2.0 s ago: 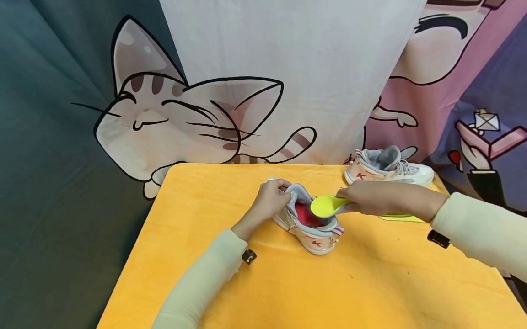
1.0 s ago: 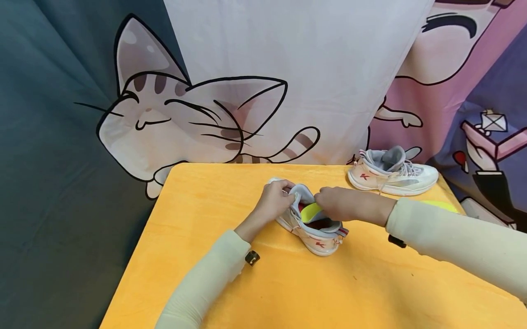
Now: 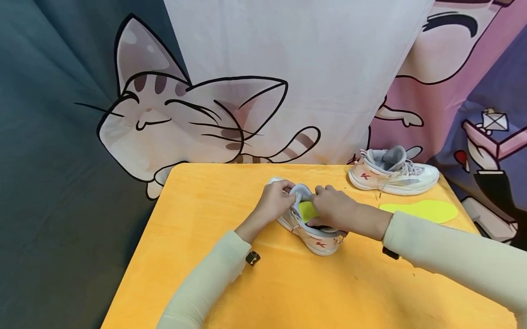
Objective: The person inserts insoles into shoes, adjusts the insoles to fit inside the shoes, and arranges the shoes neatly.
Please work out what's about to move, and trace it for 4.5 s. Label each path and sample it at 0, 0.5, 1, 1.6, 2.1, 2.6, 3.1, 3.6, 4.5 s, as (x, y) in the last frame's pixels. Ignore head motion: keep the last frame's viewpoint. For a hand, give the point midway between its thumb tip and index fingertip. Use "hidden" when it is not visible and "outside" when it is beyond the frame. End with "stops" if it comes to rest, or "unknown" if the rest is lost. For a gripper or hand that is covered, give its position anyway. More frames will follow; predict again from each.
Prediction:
neon yellow insole: (310, 211) (324, 214) (322, 214) (318, 214) (314, 215) (308, 211) (307, 211) (314, 216) (313, 218)
right hand: (312, 215) (336, 216) (341, 226) (339, 224) (330, 221) (318, 218) (315, 220) (322, 208) (322, 212)

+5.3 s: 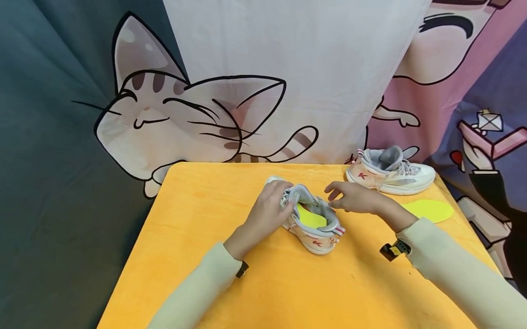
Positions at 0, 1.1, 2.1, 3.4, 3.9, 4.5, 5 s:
left hand: (294, 195) (317, 235) (298, 224) (299, 198) stops
right hand: (326, 201) (321, 211) (327, 221) (314, 241) (311, 243) (292, 219) (294, 219)

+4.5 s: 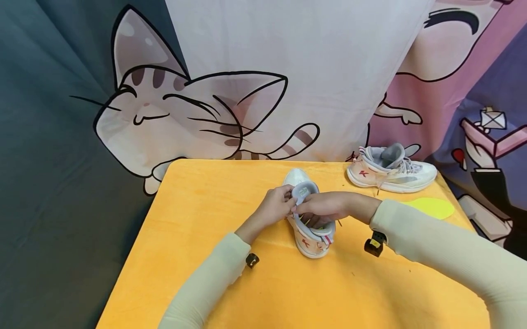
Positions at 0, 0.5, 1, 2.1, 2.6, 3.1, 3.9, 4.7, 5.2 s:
white and peach sneaker: (309, 216) (308, 215) (308, 216) (307, 216) (307, 215) (308, 215) (309, 215) (306, 212) (287, 195)
neon yellow insole: (310, 219) (314, 224) (308, 216) (306, 216) (306, 215) (305, 214) (307, 215) (306, 213) (286, 193)
left hand: (299, 196) (299, 195) (299, 196) (299, 196) (299, 196) (299, 195) (297, 199) (296, 200) (278, 181)
right hand: (293, 216) (295, 217) (318, 222) (327, 244) (320, 245) (320, 243) (326, 193) (316, 213) (296, 197)

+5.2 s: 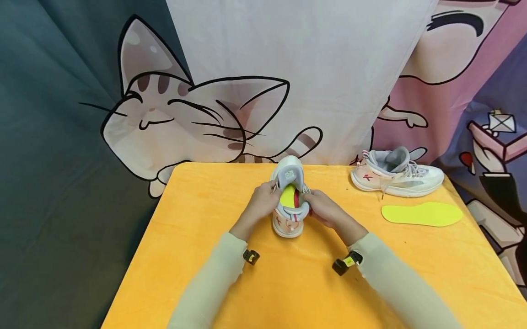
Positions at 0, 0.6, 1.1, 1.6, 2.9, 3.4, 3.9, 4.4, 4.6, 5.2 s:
neon yellow insole: (288, 196) (278, 191) stops
left hand: (280, 185) (270, 181) (268, 180) (268, 181) (266, 179) (269, 186) (286, 206) (316, 239) (322, 251) (331, 251)
right hand: (298, 200) (286, 192) (286, 191) (286, 189) (312, 188) (340, 188) (369, 193) (385, 179) (383, 174) (381, 175)

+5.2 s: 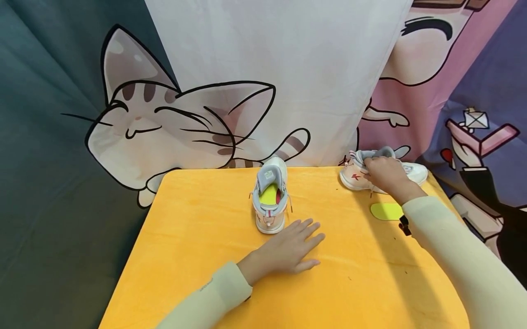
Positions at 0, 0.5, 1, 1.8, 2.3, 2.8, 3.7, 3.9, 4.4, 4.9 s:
white and peach sneaker: (382, 171) (382, 171) (372, 175) (349, 203) (347, 204) (344, 206) (330, 211) (329, 214) stops
left hand: (322, 250) (321, 240) (320, 216) (326, 199) (326, 196) (327, 193) (321, 217) (321, 222) (321, 202) (335, 197)
right hand: (368, 174) (370, 172) (365, 182) (342, 218) (343, 219) (363, 206) (342, 212) (343, 212) (342, 221) (343, 226)

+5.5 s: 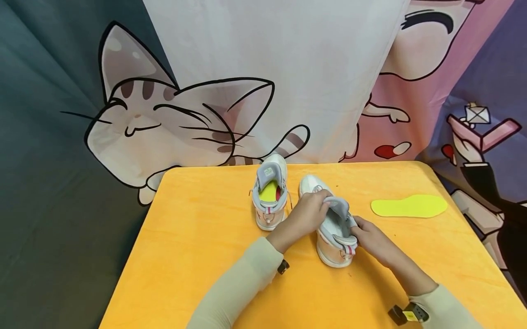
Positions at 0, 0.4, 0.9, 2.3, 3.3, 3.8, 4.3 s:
left hand: (333, 202) (341, 203) (325, 190) (351, 204) (340, 191) (341, 195) (321, 211)

